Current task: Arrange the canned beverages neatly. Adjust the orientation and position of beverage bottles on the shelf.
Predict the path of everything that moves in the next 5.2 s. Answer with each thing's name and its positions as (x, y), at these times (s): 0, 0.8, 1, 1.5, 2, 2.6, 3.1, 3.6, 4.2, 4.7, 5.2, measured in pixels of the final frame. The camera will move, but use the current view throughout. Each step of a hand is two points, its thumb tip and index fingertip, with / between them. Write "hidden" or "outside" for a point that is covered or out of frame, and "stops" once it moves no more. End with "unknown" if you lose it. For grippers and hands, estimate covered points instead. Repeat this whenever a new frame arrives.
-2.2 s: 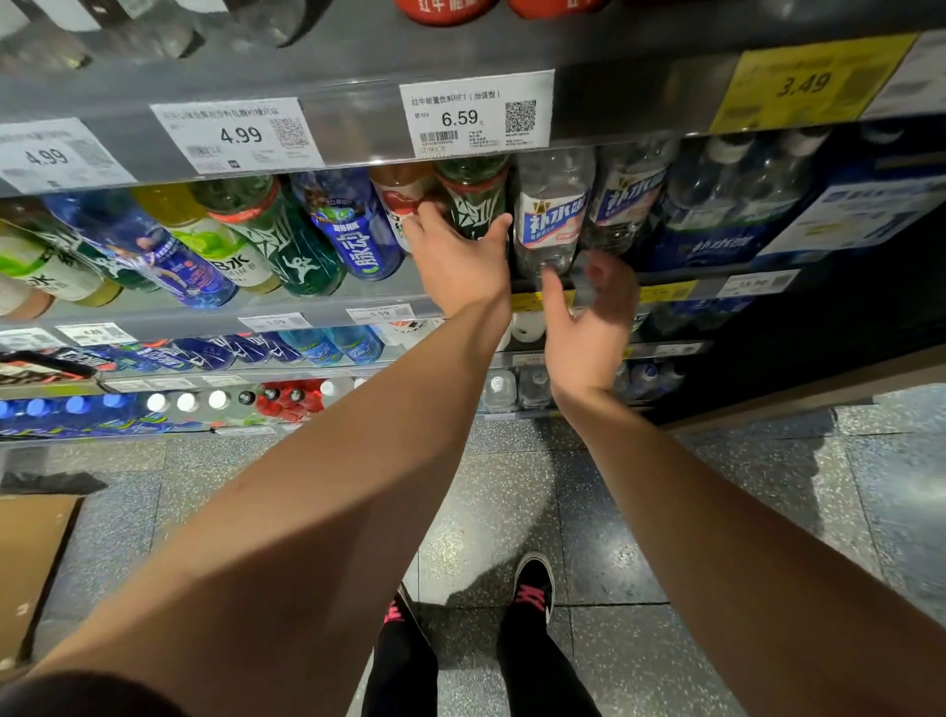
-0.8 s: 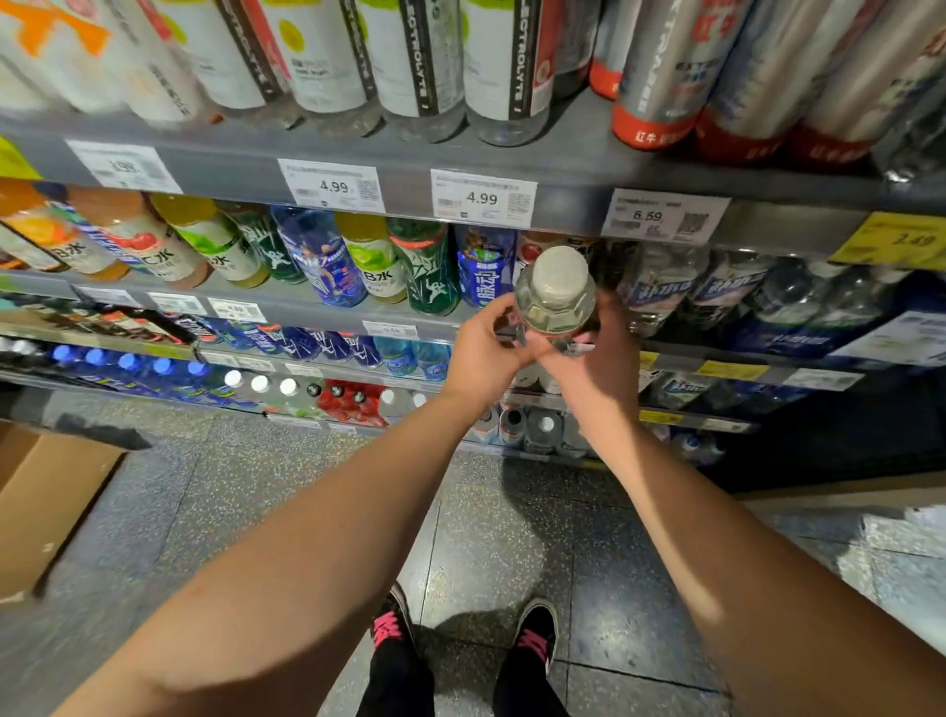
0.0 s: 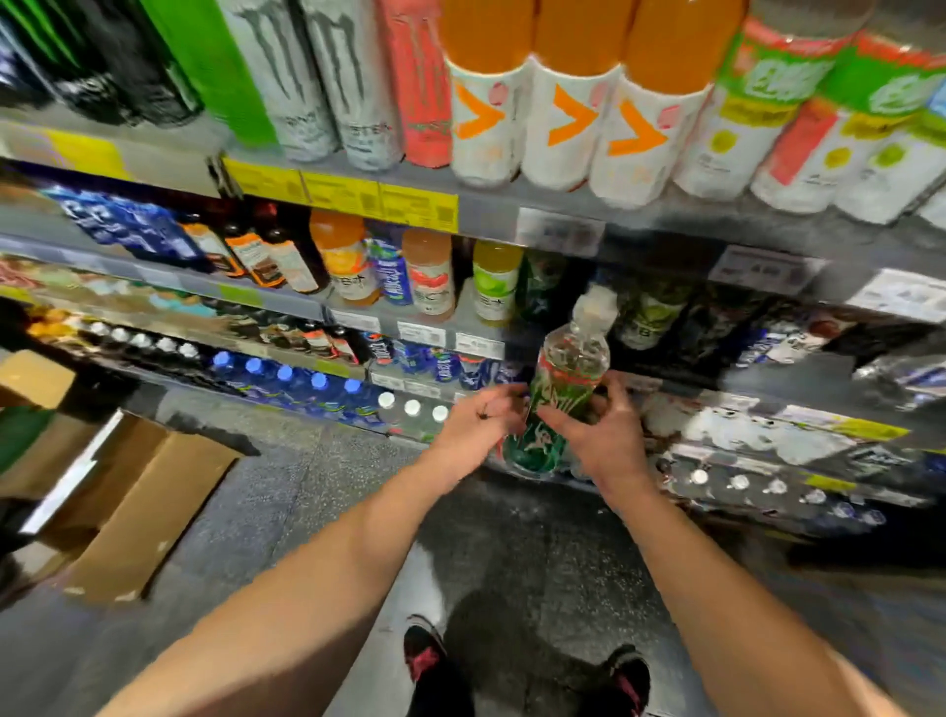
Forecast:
green-label sports drink bottle: (559, 392) (527, 373) (536, 385) (512, 349) (457, 277) (440, 267) (435, 277) stops
pink vitamin C drink bottle: (430, 272) (428, 265) (425, 264) (425, 291) (340, 315) (343, 312) (388, 323) (424, 356) (458, 353) (673, 404) (887, 407)
orange vitamin drink bottle: (344, 257) (344, 257) (344, 257) (344, 257) (344, 257) (344, 257) (344, 257) (347, 249) (372, 313) (573, 361) (733, 391)
left hand: (519, 426)/(525, 404) (461, 284)/(414, 274) (460, 273)/(416, 275) (449, 299)/(413, 274) (367, 321)/(329, 304) (365, 320)/(341, 309) (351, 291)/(355, 295) (373, 277)/(349, 266) (396, 348)/(372, 320) (602, 414)/(576, 378) (765, 445)/(734, 424)
right hand: (537, 413)/(573, 377) (500, 390)/(530, 366) (508, 405)/(532, 380) (476, 373)/(508, 349) (408, 286)/(461, 268) (406, 282)/(454, 269) (354, 359)/(396, 327) (381, 390)/(422, 356) (411, 387)/(455, 354) (610, 425)/(665, 399) (825, 425)/(870, 403)

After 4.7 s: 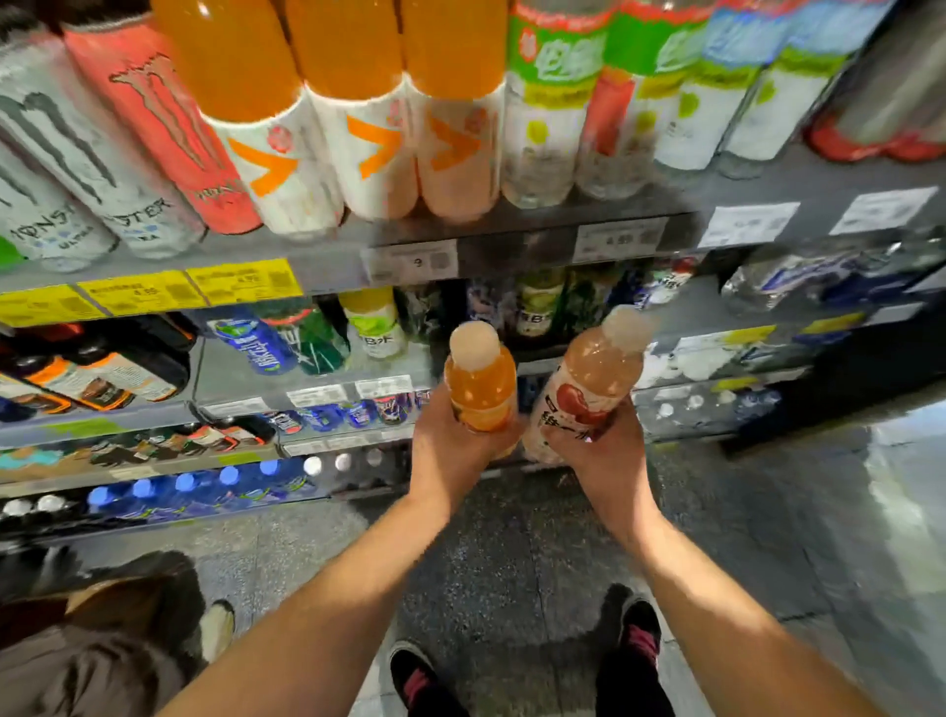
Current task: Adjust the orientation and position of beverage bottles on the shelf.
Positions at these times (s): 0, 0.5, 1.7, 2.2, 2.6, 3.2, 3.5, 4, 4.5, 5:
pink vitamin C drink bottle: (587, 387) (748, 318) (712, 286) stops
orange vitamin drink bottle: (480, 380) (630, 350) (628, 348) (571, 357) (563, 357) (577, 356) (563, 363) (569, 372) (618, 295) (622, 286)
blue Mizone bottle: hidden (643, 287) (643, 287) (643, 287) (645, 279) (639, 283) (643, 285) (688, 292) (802, 379) (777, 360)
left hand: (526, 424)/(489, 394) (677, 389)/(646, 378) (686, 369)/(650, 355) (626, 386)/(585, 370) (618, 383)/(571, 363) (635, 378)/(588, 358) (622, 387)/(583, 368) (631, 387)/(594, 383) (675, 308)/(620, 300) (665, 301)/(615, 288)
right hand: (538, 430)/(578, 384) (717, 351)/(744, 318) (697, 335)/(717, 311) (640, 316)/(661, 297) (619, 286)/(670, 265) (625, 287)/(677, 262) (628, 299)/(672, 270) (652, 319)/(696, 289) (746, 400)/(793, 371) (732, 381)/(777, 354)

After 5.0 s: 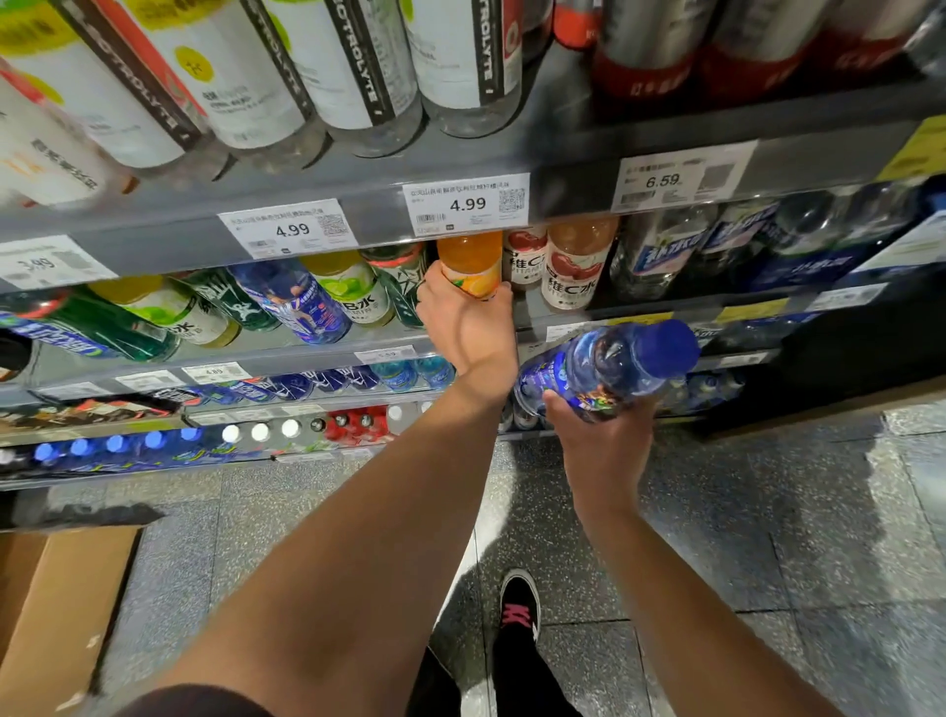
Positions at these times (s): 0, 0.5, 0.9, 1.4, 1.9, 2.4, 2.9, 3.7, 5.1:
orange vitamin drink bottle: (471, 263) (491, 275) stops
blue Mizone bottle: (602, 371) (487, 376) (159, 385) outside outside outside outside stops
yellow vitamin B drink bottle: (170, 309) (170, 309) (170, 309) (170, 309) (178, 298) (179, 294) (200, 315) (410, 402) (416, 364)
green-label sports drink bottle: (234, 299) (234, 299) (234, 299) (234, 299) (234, 299) (234, 299) (227, 295) (217, 289) (159, 311)
blue-purple Mizone bottle: (296, 300) (296, 300) (296, 300) (296, 300) (296, 300) (296, 300) (296, 300) (296, 300) (296, 278)
left hand: (505, 286)/(446, 268) (375, 346)/(343, 341) (170, 443)/(133, 391) outside outside (19, 336)/outside (28, 383)/(13, 403) (257, 296)/(196, 294) (331, 307)/(289, 291)
right hand: (544, 394)/(606, 362) (432, 416)/(488, 377) (139, 440)/(188, 388) (88, 385)/(121, 363) (130, 322)/(207, 297) (137, 322)/(191, 295) (149, 351)/(186, 327) (351, 438)/(356, 432) (340, 400)/(375, 385)

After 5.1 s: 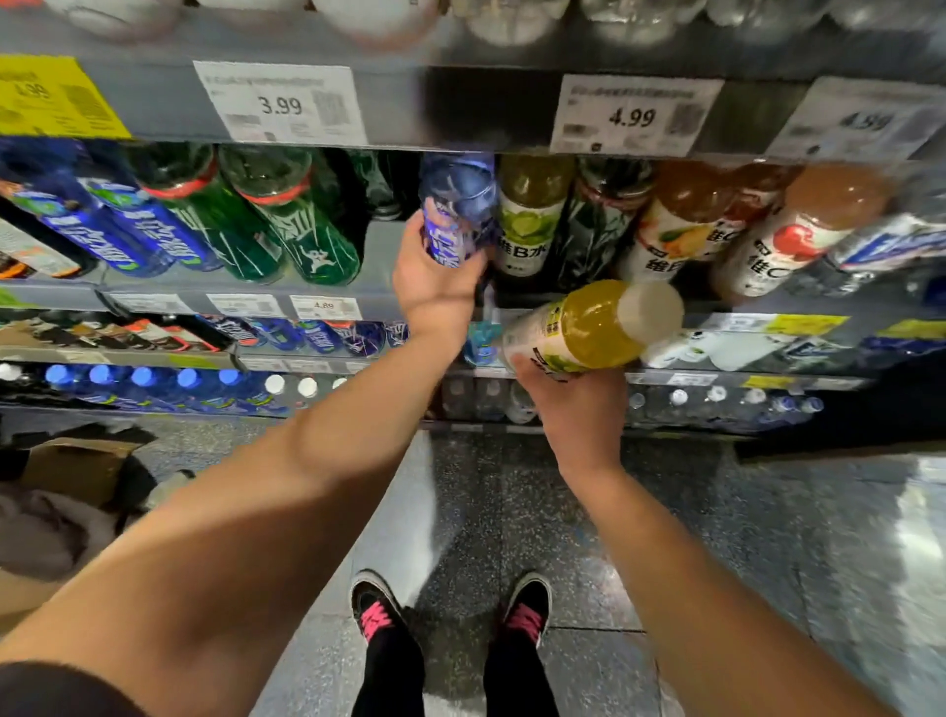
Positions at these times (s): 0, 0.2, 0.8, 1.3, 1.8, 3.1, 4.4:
yellow vitamin B drink bottle: (588, 328) (583, 312) (463, 221) stops
blue-purple Mizone bottle: (457, 211) (409, 214) (370, 218) (376, 215) (392, 219) (370, 229) (187, 296)
green-label sports drink bottle: (599, 222) (599, 222) (599, 222) (599, 222) (601, 232) (599, 260) (399, 207)
left hand: (491, 251)/(438, 226) (455, 242)/(399, 224) (410, 244)/(353, 228) (411, 247)/(360, 218) (432, 242)/(366, 215) (423, 261)/(365, 234) (255, 318)/(193, 291)
right hand: (511, 354)/(543, 345) (514, 344)/(540, 341) (426, 257)/(478, 223) (464, 277)/(498, 273) (557, 235)/(641, 225) (548, 265)/(623, 248) (349, 233)/(405, 227)

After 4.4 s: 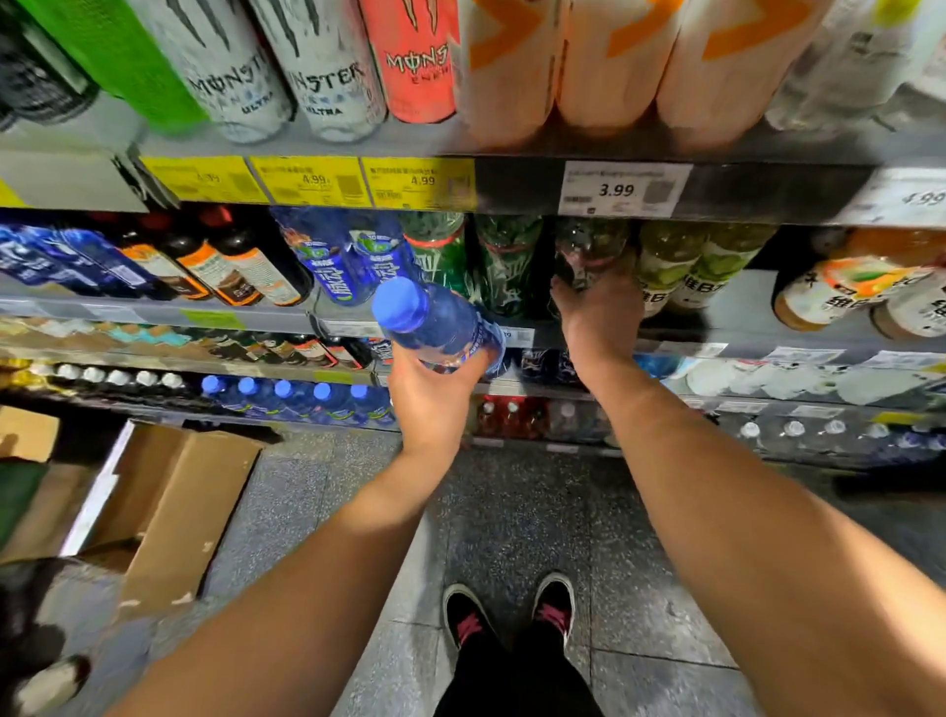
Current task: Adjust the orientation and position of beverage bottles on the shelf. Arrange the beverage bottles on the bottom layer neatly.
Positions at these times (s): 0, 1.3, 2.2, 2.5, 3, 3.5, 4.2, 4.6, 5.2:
green-label sports drink bottle: (439, 251) (446, 254) (558, 342) (584, 353) (590, 356) (591, 328) (586, 318) (593, 318) (609, 306)
blue-purple Mizone bottle: (439, 328) (289, 317) (439, 256) (446, 264) stops
left hand: (488, 347)/(429, 323) (335, 343)/(302, 327) (461, 286)/(422, 269) (457, 271)/(426, 276) (453, 279)/(430, 286) (547, 344)/(516, 323) (617, 358)/(577, 331) (622, 352)/(578, 322) (639, 341)/(595, 310)
right hand: (552, 275)/(594, 268) (405, 276)/(476, 256) (494, 352)/(531, 336) (522, 367)/(562, 344) (523, 373)/(552, 360) (531, 365)/(576, 338) (690, 307)/(722, 288) (678, 283)/(720, 263) (707, 288)/(769, 256)

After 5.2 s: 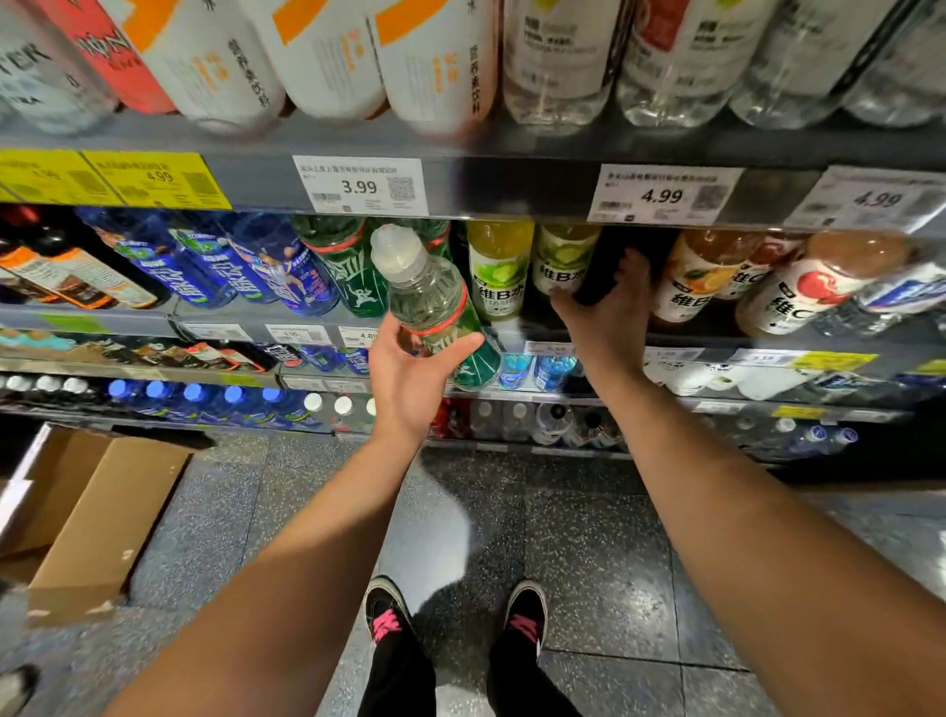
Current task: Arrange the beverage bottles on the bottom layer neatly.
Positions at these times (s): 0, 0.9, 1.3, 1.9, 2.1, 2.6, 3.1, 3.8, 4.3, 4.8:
green-label sports drink bottle: (435, 308) (429, 306) (415, 307) (409, 303) (422, 300) (478, 275) (484, 258) (486, 274) stops
pink vitamin C drink bottle: (810, 288) (810, 288) (810, 288) (810, 288) (810, 288) (810, 288) (810, 288) (810, 288) (775, 281) (769, 282)
orange vitamin drink bottle: (699, 273) (699, 273) (699, 273) (699, 273) (699, 273) (699, 273) (699, 273) (699, 273) (681, 275) (669, 271)
yellow vitamin B drink bottle: (500, 269) (500, 269) (500, 269) (547, 268) (559, 269) (567, 264) (559, 266) (556, 274) stops
yellow vitamin B drink bottle: (563, 259) (615, 267) (630, 268) stops
left hand: (473, 343)/(434, 311) (468, 340)/(427, 309) (449, 347)/(416, 319) (450, 327)/(405, 307) (466, 326)/(421, 298) (514, 300)/(460, 288) (519, 270)/(460, 259) (613, 360)/(582, 350) (741, 307)/(657, 283) (740, 272)/(664, 273)
right hand: (550, 287)/(619, 253) (570, 300)/(621, 266) (491, 325)/(541, 296) (508, 294)/(563, 276) (518, 291)/(574, 271) (527, 292)/(589, 275) (528, 303)/(582, 276) (654, 356)/(692, 336) (786, 303)/(858, 284) (785, 290)/(841, 272)

